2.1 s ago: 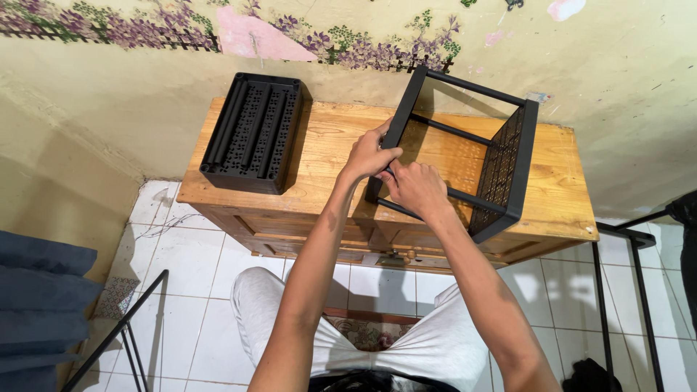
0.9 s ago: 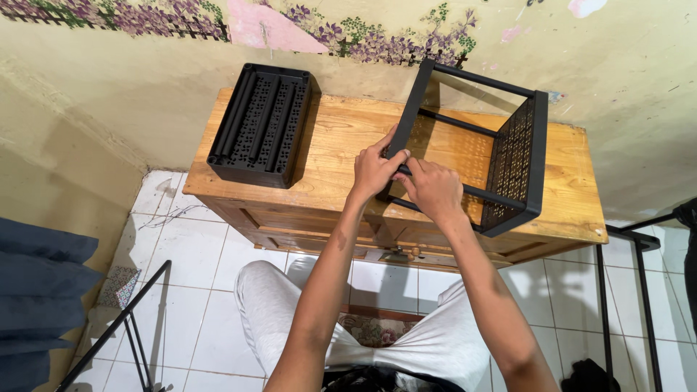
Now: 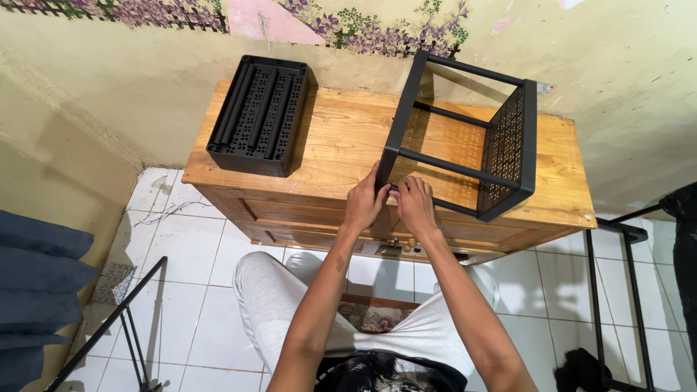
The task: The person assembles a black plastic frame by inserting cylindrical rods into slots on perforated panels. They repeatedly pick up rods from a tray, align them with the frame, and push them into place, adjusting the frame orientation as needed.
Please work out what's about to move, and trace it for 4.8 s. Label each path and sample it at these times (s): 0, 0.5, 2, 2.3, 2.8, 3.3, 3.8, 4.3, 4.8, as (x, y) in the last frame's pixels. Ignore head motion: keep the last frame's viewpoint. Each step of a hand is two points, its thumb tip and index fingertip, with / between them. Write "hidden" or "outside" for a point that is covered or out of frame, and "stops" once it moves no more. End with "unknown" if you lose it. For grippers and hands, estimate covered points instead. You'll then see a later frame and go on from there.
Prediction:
black plastic rack frame with rods and perforated panels: (460, 135) (492, 120) (484, 115) (489, 119) (491, 131) (499, 153) (488, 138) (470, 136) (454, 141)
left hand: (388, 186)/(375, 160) (407, 145)/(392, 106) (402, 80)/(416, 80) (403, 85)/(416, 85) (404, 119)/(391, 79) (412, 136)/(406, 74) (413, 95)/(394, 57) (402, 134)/(388, 108) (378, 157)/(370, 141)
right hand: (392, 192)/(396, 185) (411, 160)/(415, 147) (411, 115)/(420, 105) (415, 118)/(423, 106) (423, 142)/(426, 120) (502, 117)/(518, 76) (496, 99)/(497, 81) (406, 130)/(411, 123) (380, 156)/(390, 150)

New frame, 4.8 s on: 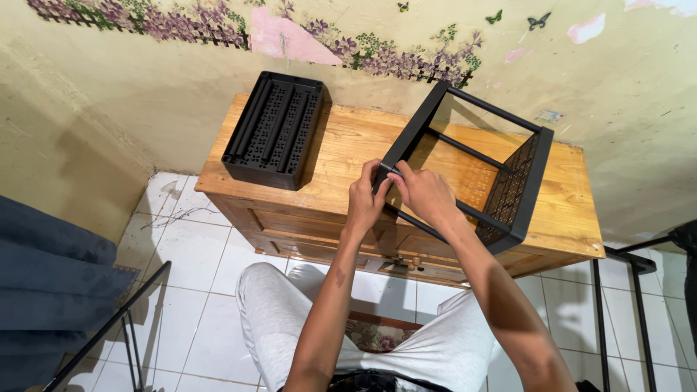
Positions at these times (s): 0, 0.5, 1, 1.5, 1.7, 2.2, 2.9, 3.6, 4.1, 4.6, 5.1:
black plastic rack frame with rods and perforated panels: (464, 166) (467, 169) (464, 167) (464, 164) (481, 162) (490, 148) (489, 146) (483, 148) (481, 148) (488, 143) (484, 155)
left hand: (388, 177)/(381, 161) (391, 180)/(383, 164) (383, 202)/(375, 175) (381, 203)/(373, 178) (393, 191)/(384, 165) (419, 149)/(420, 120) (405, 145)/(411, 118) (392, 190)/(375, 150) (384, 209)/(373, 177) (391, 192)/(383, 164) (397, 178)/(391, 156)
right hand: (390, 176)/(400, 171) (397, 184)/(398, 170) (394, 213)/(393, 204) (395, 208)/(398, 200) (408, 198)/(413, 185) (426, 148)/(430, 132) (425, 140)/(424, 126) (407, 199)/(398, 185) (392, 217)/(394, 205) (398, 206)/(396, 192) (400, 193)/(402, 182)

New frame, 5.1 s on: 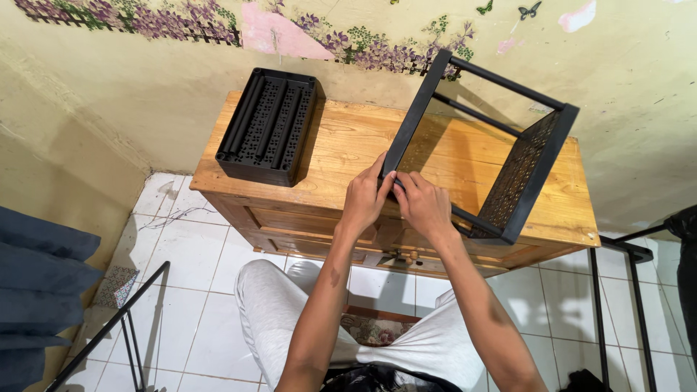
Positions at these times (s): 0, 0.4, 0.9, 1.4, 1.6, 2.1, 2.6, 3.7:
black plastic rack frame with rods and perforated panels: (479, 147) (465, 156) (466, 153) (462, 147) (463, 148) (463, 149) (461, 149) (466, 154)
left hand: (392, 173)/(386, 150) (390, 172)/(384, 146) (393, 167)/(385, 141) (386, 153)/(381, 138) (385, 155)/(382, 138) (391, 154)/(382, 138) (386, 156)/(380, 135) (389, 167)/(384, 133)
right hand: (396, 188)/(398, 176) (396, 179)/(399, 169) (390, 165)/(399, 164) (382, 160)/(399, 160) (383, 162)/(400, 162) (381, 159)/(399, 174) (379, 159)/(397, 156) (386, 164)/(399, 156)

